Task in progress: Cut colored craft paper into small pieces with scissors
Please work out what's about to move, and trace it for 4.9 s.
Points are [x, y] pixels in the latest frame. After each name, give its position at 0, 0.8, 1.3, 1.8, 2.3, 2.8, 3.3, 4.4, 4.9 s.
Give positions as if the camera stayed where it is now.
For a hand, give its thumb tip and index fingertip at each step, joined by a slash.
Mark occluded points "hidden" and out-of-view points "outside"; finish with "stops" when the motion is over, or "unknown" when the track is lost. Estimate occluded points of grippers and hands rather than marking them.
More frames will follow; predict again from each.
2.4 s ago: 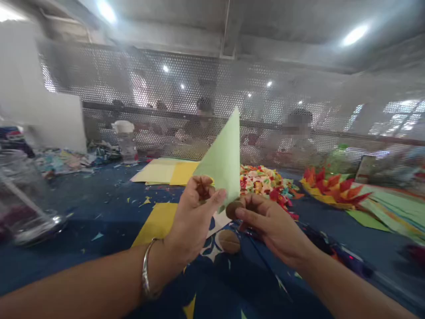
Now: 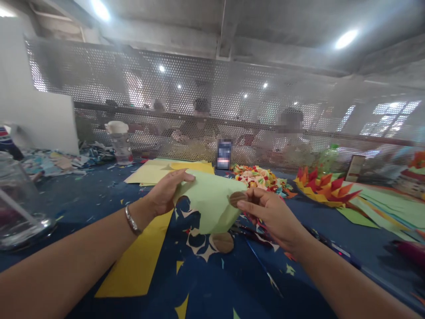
light green paper sheet: [212, 200] [221, 181] [223, 201] [221, 195] [221, 193] [223, 193] [222, 194] [227, 184] [206, 181]
brown cardboard disc: [238, 199] [242, 192] [233, 202] [222, 209] [219, 214] hidden hidden [223, 205] [211, 191]
small snip scissors: [251, 233] [251, 233] hidden hidden hidden hidden hidden hidden [244, 226]
right hand: [238, 202]/[244, 205] [243, 194]/[250, 200] [236, 205]/[234, 205] [230, 223]/[224, 215] [226, 227]/[220, 218] [228, 228]/[220, 219] [228, 228]/[219, 219] [229, 204]/[235, 221] [247, 230]/[250, 230]

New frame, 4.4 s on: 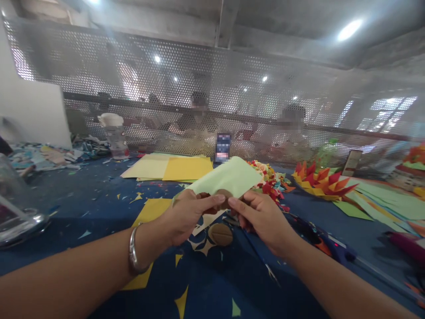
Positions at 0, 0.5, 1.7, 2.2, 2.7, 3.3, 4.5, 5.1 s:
light green paper sheet: [227, 178] [205, 175] [206, 176] [205, 176] [207, 177] [208, 180] [217, 178] [221, 178]
brown cardboard disc: [222, 198] [210, 184] [213, 185] [214, 185] [218, 187] stops
small snip scissors: hidden [244, 220] [231, 196] [231, 194] [232, 193] [233, 191] [234, 194] [234, 195]
left hand: [228, 196]/[223, 205] [216, 185]/[208, 195] [216, 184]/[216, 186] [219, 183]/[217, 189] [220, 186]/[221, 187] [225, 187]/[223, 196] stops
right hand: [229, 198]/[235, 214] [247, 223]/[250, 224] [228, 198]/[232, 200] [232, 192]/[230, 204] [232, 191]/[232, 206] [233, 189]/[238, 210] stops

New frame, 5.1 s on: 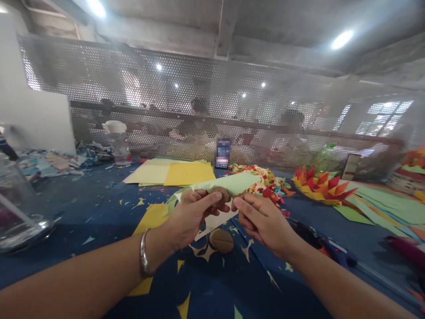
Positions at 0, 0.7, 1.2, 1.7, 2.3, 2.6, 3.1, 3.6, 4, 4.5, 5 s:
brown cardboard disc: [220, 195] [220, 195] [220, 196] [219, 196] [220, 196] [220, 196] [215, 193] [212, 192] [215, 194] [216, 194] [221, 200]
left hand: [225, 192]/[227, 201] [223, 194]/[223, 200] [225, 195]/[222, 202] [223, 194]/[223, 200] [225, 195]/[226, 201] [224, 195]/[223, 205] [221, 192]/[221, 199] [217, 191]/[218, 195] [222, 193]/[221, 197] [222, 194]/[221, 198] [226, 199]/[225, 204]

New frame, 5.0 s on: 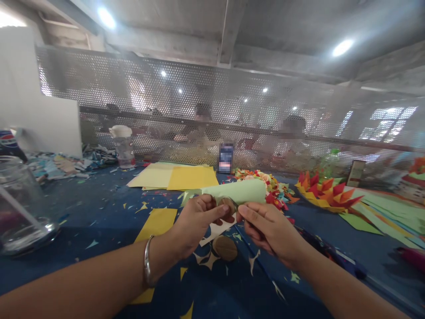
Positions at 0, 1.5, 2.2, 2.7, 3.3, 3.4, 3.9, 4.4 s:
light green paper sheet: [232, 191] [231, 197] [228, 197] [229, 198] [229, 200] [230, 201] [231, 202] [233, 206]
small snip scissors: [238, 207] hidden hidden hidden hidden hidden hidden [238, 217]
left hand: [231, 206]/[230, 210] [231, 209]/[231, 212] [232, 209]/[231, 216] [232, 213]/[233, 215] [232, 215]/[231, 215] [232, 216]/[231, 215] [230, 219]/[232, 219] [227, 222]/[234, 224]
right hand: [239, 206]/[240, 224] [240, 210]/[244, 226] [242, 209]/[247, 225] [242, 211]/[248, 227] [242, 212]/[247, 227] [242, 212]/[246, 228] [240, 214]/[247, 228] [240, 218]/[250, 231]

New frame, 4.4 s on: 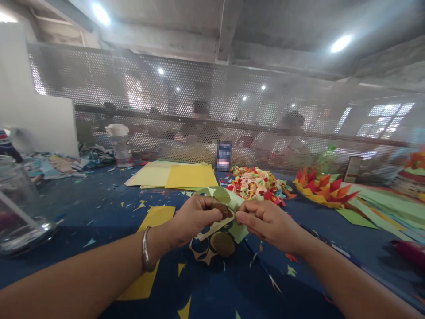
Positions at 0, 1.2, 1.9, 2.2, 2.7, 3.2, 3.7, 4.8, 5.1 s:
light green paper sheet: [230, 202] [230, 202] [233, 208] [233, 209] [230, 224] stops
brown cardboard disc: [222, 211] [224, 212] [225, 219] [227, 220] [233, 222] [231, 215] [226, 207] [229, 209] [229, 210]
small snip scissors: [235, 213] [235, 213] [232, 210] [233, 206] [243, 198] [241, 204] [236, 203] [239, 209] [239, 210]
left hand: [224, 218]/[231, 220] [223, 220]/[229, 219] [229, 229]/[227, 238] [228, 228]/[228, 237] [235, 231]/[241, 231] [240, 218]/[236, 227] [230, 209]/[234, 214] [233, 211]/[234, 222] [234, 211]/[234, 223]
right hand: [236, 214]/[246, 227] [236, 215]/[244, 228] [234, 217]/[239, 221] [234, 211]/[236, 215] [239, 203]/[241, 207] [237, 218]/[239, 215] [235, 210]/[242, 220] [236, 217]/[248, 228] [238, 217]/[246, 229]

